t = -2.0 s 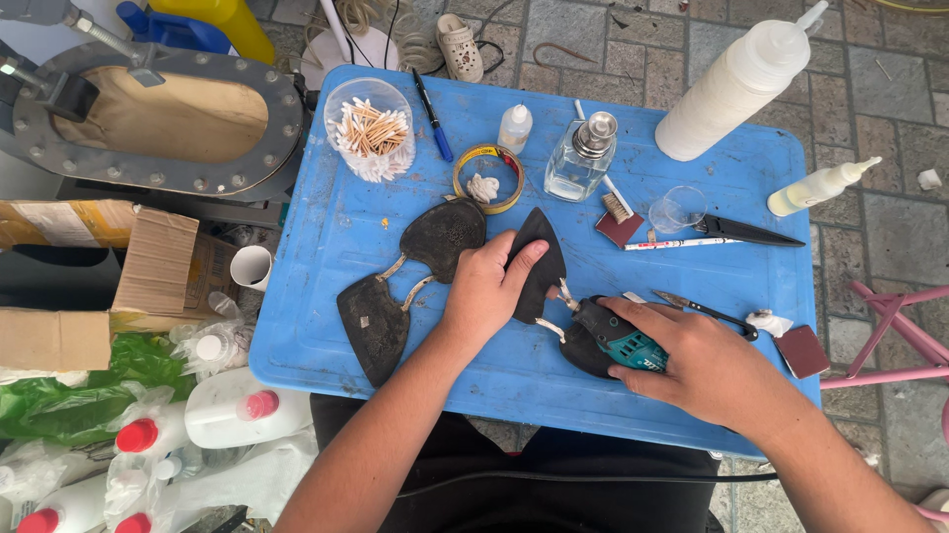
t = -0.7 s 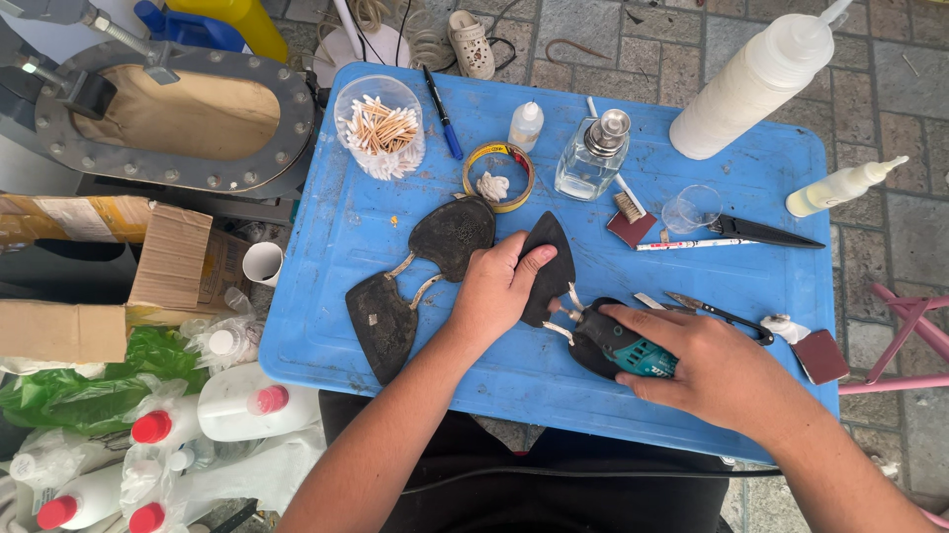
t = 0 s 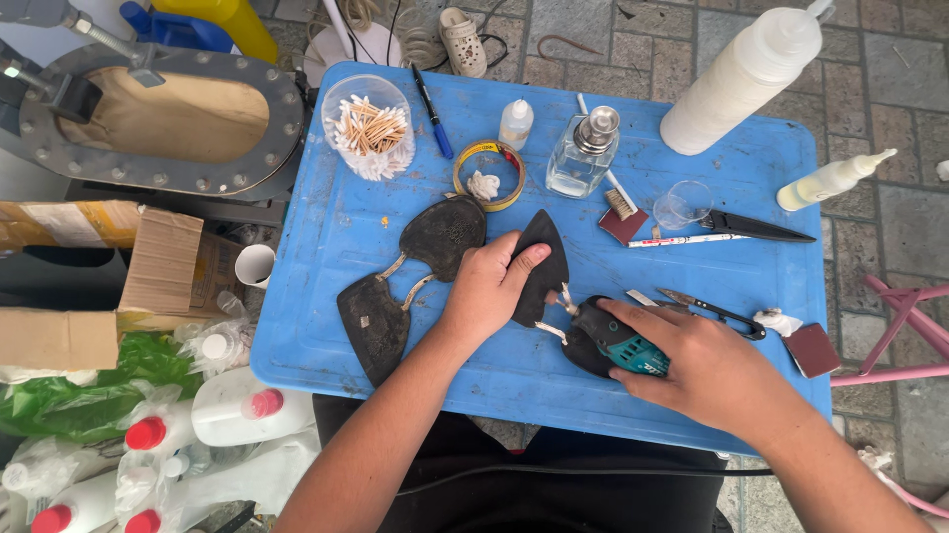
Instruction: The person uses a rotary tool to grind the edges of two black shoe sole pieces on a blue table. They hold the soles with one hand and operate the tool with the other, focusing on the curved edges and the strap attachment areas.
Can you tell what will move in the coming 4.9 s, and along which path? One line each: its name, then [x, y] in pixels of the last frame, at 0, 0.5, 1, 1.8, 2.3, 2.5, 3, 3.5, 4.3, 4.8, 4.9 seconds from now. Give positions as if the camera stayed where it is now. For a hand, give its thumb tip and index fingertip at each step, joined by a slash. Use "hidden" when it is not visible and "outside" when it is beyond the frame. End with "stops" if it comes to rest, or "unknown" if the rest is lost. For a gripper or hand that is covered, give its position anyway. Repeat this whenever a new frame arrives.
right hand: [613, 384]/[598, 295] [609, 386]/[594, 300] [608, 388]/[597, 304] [605, 387]/[594, 305] [608, 386]/[594, 303] [607, 385]/[597, 302] [610, 384]/[599, 301] [603, 385]/[592, 303] [606, 383]/[597, 302] [613, 382]/[611, 299] [624, 384]/[627, 300]

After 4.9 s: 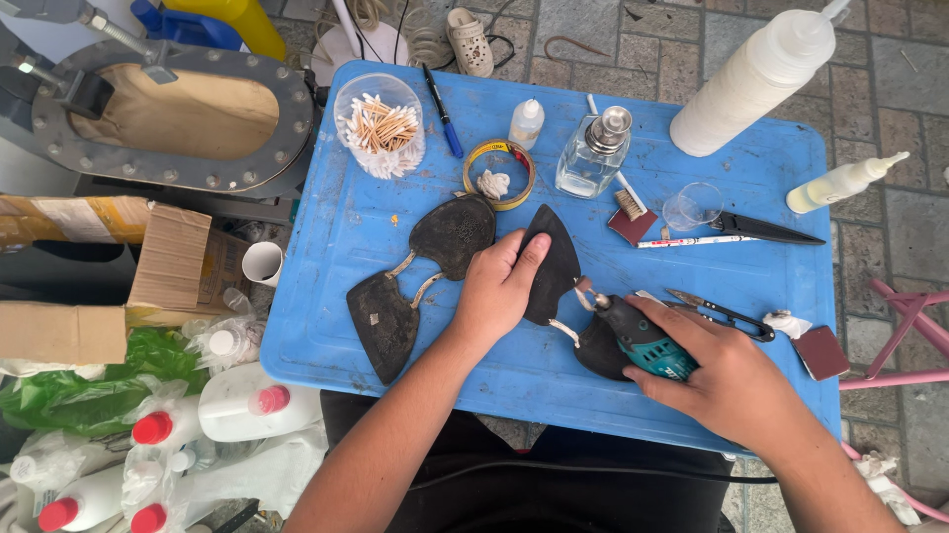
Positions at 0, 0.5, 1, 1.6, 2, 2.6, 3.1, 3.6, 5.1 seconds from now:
black two-piece shoe sole with white straps: [550, 283] [559, 263] [531, 289] [465, 310] [468, 319] [575, 301] [549, 239] [578, 261] [576, 257]
teal rotary tool: [663, 357] [699, 372] [700, 381] [691, 387] [686, 393] [703, 407] [689, 396] [678, 374] [643, 365]
left hand: [549, 239]/[538, 262] [565, 276]/[559, 252] [523, 272]/[524, 251] [454, 297]/[419, 242] [459, 305]/[455, 260] [578, 312]/[561, 283] [553, 252]/[549, 240] [565, 283]/[568, 282] [543, 357]/[583, 273]
right hand: [630, 384]/[634, 300] [665, 391]/[677, 310] [664, 405]/[677, 322] [657, 409]/[665, 330] [651, 415]/[655, 344] [673, 432]/[665, 357] [659, 421]/[665, 346] [641, 397]/[646, 324] [615, 393]/[618, 317]

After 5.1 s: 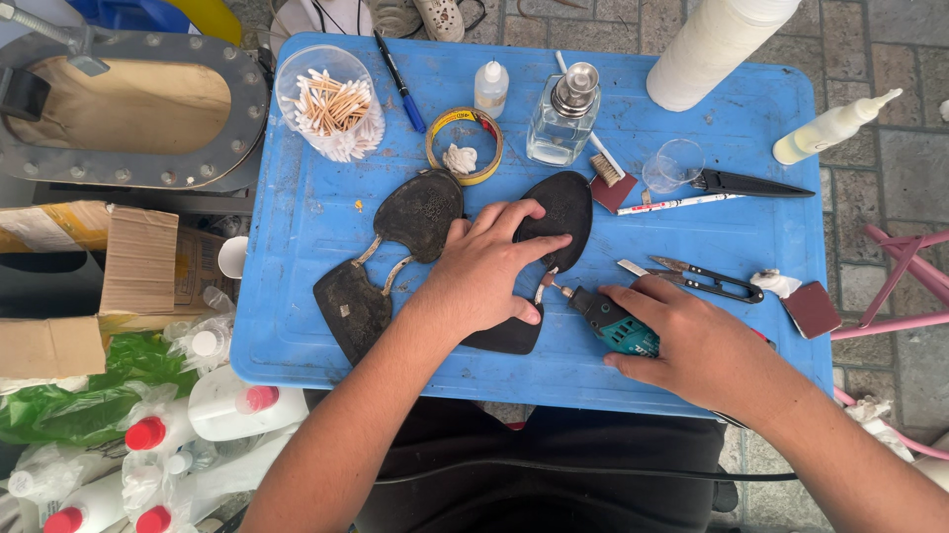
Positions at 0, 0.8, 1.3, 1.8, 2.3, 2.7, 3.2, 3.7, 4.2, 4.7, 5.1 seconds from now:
teal rotary tool: [632, 336] [635, 336] [635, 333] [654, 333] [632, 332] stops

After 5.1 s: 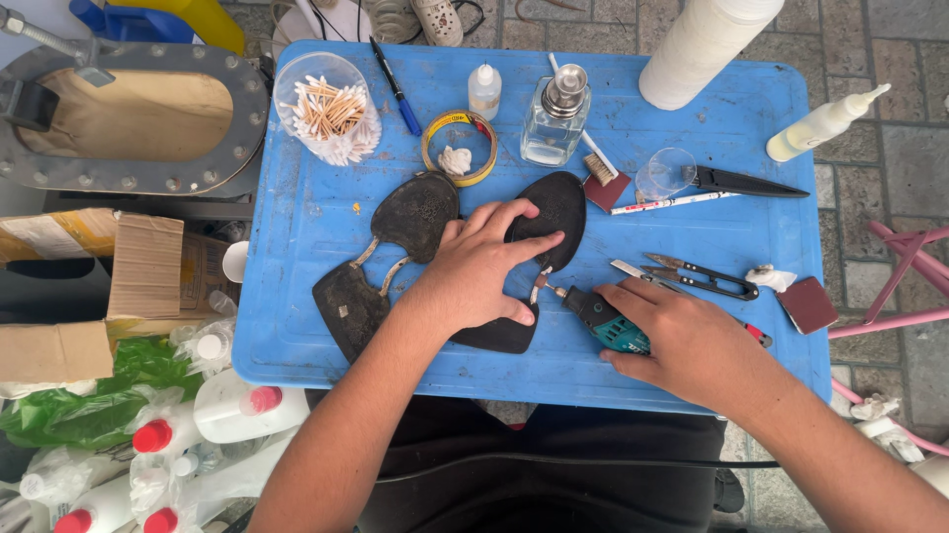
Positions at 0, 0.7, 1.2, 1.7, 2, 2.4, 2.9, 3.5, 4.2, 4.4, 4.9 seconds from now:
teal rotary tool: [626, 335] [627, 344] [628, 341] [628, 341] [629, 341] [627, 339] [630, 342] [631, 341] [633, 351] [629, 345] [627, 357]
left hand: [525, 337]/[561, 244] [523, 338]/[560, 245] [520, 344]/[561, 246] [519, 346]/[559, 249] [521, 346]/[559, 248] [519, 345]/[560, 246] [521, 346]/[560, 247] [518, 352]/[562, 245] [511, 351]/[558, 243] [507, 354]/[558, 244] [506, 360]/[557, 243]
right hand: [607, 364]/[600, 288] [613, 373]/[594, 296] [615, 368]/[595, 293] [616, 368]/[593, 292] [614, 370]/[593, 294] [614, 366]/[593, 290] [614, 369]/[594, 294] [618, 371]/[591, 292] [625, 382]/[594, 304] [616, 371]/[592, 296] [618, 381]/[589, 307]

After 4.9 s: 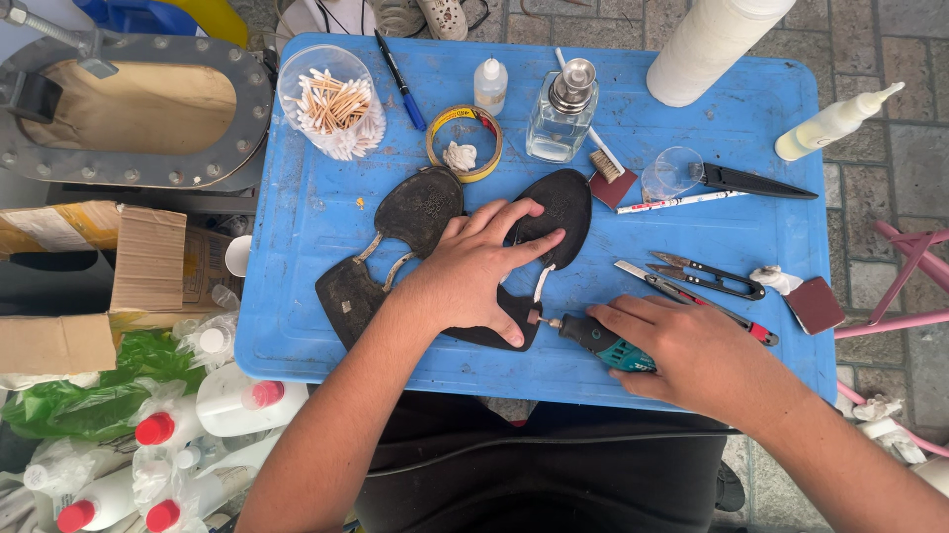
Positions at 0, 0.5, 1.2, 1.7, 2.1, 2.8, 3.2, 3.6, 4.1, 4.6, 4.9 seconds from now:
black two-piece shoe sole with white straps: [558, 222] [559, 222] [560, 221] [560, 221] [547, 239] [563, 320] [481, 287] [491, 264] [498, 305] [479, 219] [479, 219]
teal rotary tool: [630, 355] [630, 353] [634, 334] [636, 335] [665, 342] [706, 367] [713, 359] [722, 349] [738, 325] [805, 359] [794, 362]
red and silver utility knife: [697, 301] [697, 301] [697, 301] [697, 301] [697, 301] [697, 301] [697, 301] [697, 301] [697, 301] [717, 290] [700, 299]
left hand: [508, 357]/[562, 240] [509, 358]/[562, 240] [509, 357]/[562, 235] [507, 358]/[562, 237] [533, 277]/[509, 242] [502, 342]/[534, 301] [508, 314]/[442, 263] [481, 266]/[465, 227] [509, 218]/[515, 201] [667, 291]/[680, 274] [644, 302]/[660, 285]
right hand: [621, 379]/[593, 305] [618, 380]/[592, 302] [618, 361]/[604, 284] [619, 364]/[605, 286] [633, 373]/[628, 289] [674, 403]/[671, 313] [676, 379]/[670, 305] [691, 355]/[674, 296] [719, 324]/[713, 258] [836, 341]/[799, 287] [821, 346]/[793, 288]

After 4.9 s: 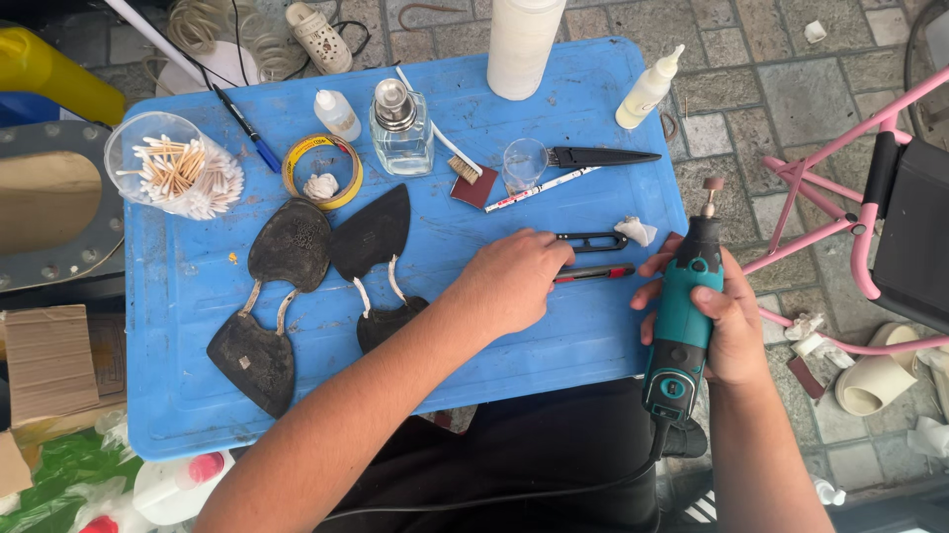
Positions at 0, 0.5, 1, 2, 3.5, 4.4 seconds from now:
black two-piece shoe sole with white straps: [371, 244] [371, 244] [371, 244] [389, 243] [434, 350] [434, 350]
teal rotary tool: [685, 311] [673, 312] [669, 311] [618, 314] [523, 297] [522, 294]
black thread snips: [581, 241] [584, 242] [584, 231] [596, 229] stops
red and silver utility knife: [590, 272] [592, 271] [587, 278] [477, 254] stops
left hand: [550, 285]/[561, 266] [568, 284]/[554, 273] [568, 289]/[553, 273] [450, 336]/[423, 298] [456, 339]/[431, 252] [458, 341]/[432, 246]
right hand: [699, 292]/[673, 242] [677, 291]/[660, 247] [669, 290]/[656, 248] [598, 301]/[579, 260] [504, 332]/[477, 262] [509, 331]/[476, 260]

